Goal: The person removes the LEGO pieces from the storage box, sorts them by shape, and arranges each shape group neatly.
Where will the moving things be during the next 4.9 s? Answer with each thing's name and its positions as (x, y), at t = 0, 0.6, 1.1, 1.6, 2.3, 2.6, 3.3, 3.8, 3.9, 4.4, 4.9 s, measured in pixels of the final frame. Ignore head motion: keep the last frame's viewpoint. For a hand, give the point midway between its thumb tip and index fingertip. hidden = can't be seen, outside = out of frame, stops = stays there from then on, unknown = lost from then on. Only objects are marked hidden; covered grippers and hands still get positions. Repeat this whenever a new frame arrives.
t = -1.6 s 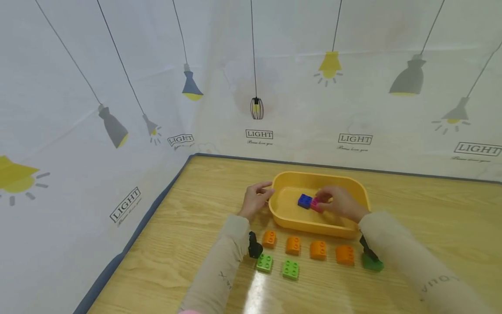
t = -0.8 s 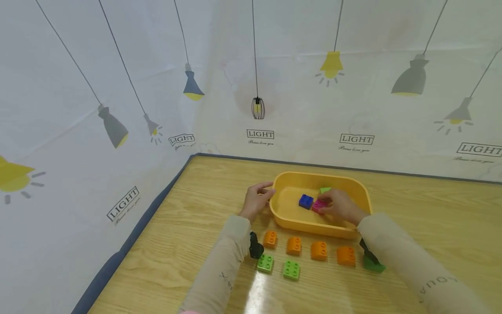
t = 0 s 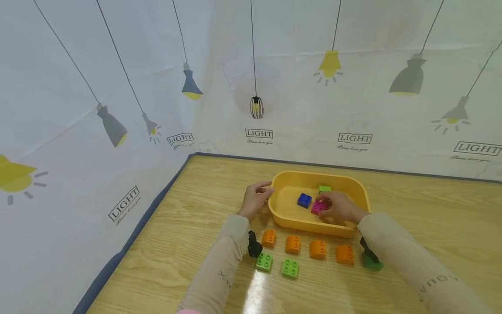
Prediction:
pink square LEGO brick: (318, 208) (321, 208) (329, 212) (327, 215) (326, 245) (324, 259) (320, 278) stops
right hand: (314, 205) (317, 205) (325, 210) (324, 214) (322, 242) (319, 254) (315, 272) stops

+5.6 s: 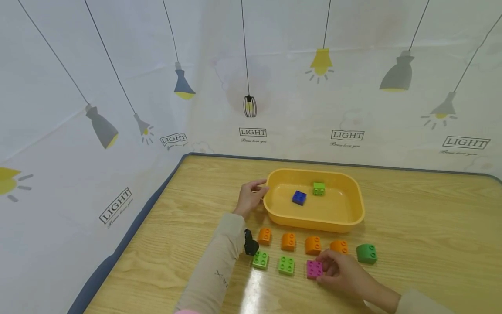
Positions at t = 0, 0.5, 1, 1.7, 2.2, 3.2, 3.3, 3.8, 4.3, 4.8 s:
blue square LEGO brick: (300, 198) (300, 198) (300, 198) (300, 198) (300, 198) (299, 200) (298, 200) (300, 201) (308, 198) (322, 203)
right hand: (313, 266) (313, 266) (316, 246) (306, 196) (299, 193) (297, 196) (297, 196) (300, 197) (308, 196) (322, 200)

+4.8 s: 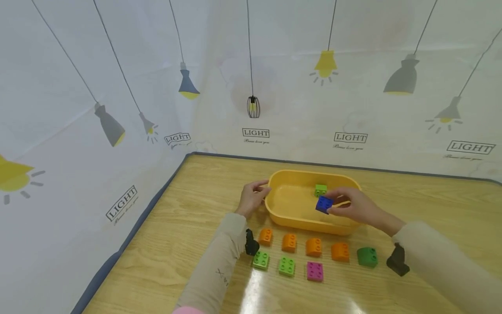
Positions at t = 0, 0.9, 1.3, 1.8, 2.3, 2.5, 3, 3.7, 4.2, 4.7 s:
blue square LEGO brick: (324, 205) (347, 241) (348, 266) (344, 275) (342, 277) stops
right hand: (324, 202) (345, 237) (346, 258) (343, 268) (340, 270) (339, 271) (341, 271) (347, 260) (346, 230) (340, 204)

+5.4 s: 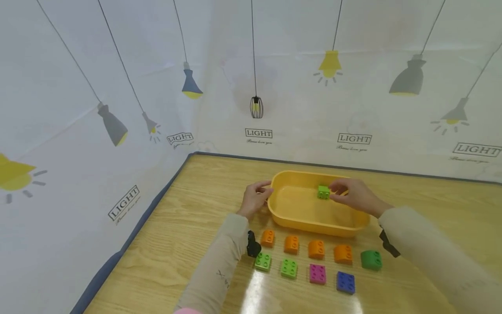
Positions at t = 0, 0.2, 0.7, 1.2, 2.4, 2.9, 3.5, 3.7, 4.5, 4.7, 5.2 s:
lime green square LEGO brick: (323, 192) (323, 192) (323, 192) (323, 194) (327, 199) (330, 201) (335, 202) (340, 205) (373, 244) (376, 253) (377, 277)
right hand: (326, 192) (324, 191) (322, 190) (322, 192) (323, 196) (325, 198) (330, 199) (334, 202) (365, 236) (369, 245) (370, 267)

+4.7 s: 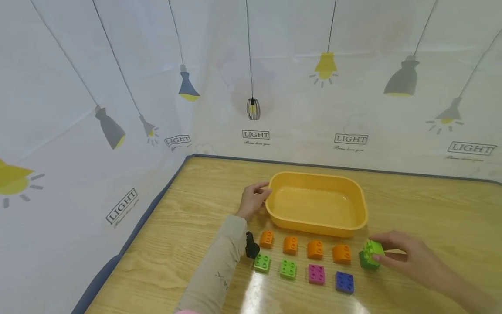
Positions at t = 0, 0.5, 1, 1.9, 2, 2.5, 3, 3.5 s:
lime green square LEGO brick: (373, 252) (374, 276) (370, 282) (373, 283) stops
right hand: (366, 244) (368, 266) (365, 272) (370, 277) stops

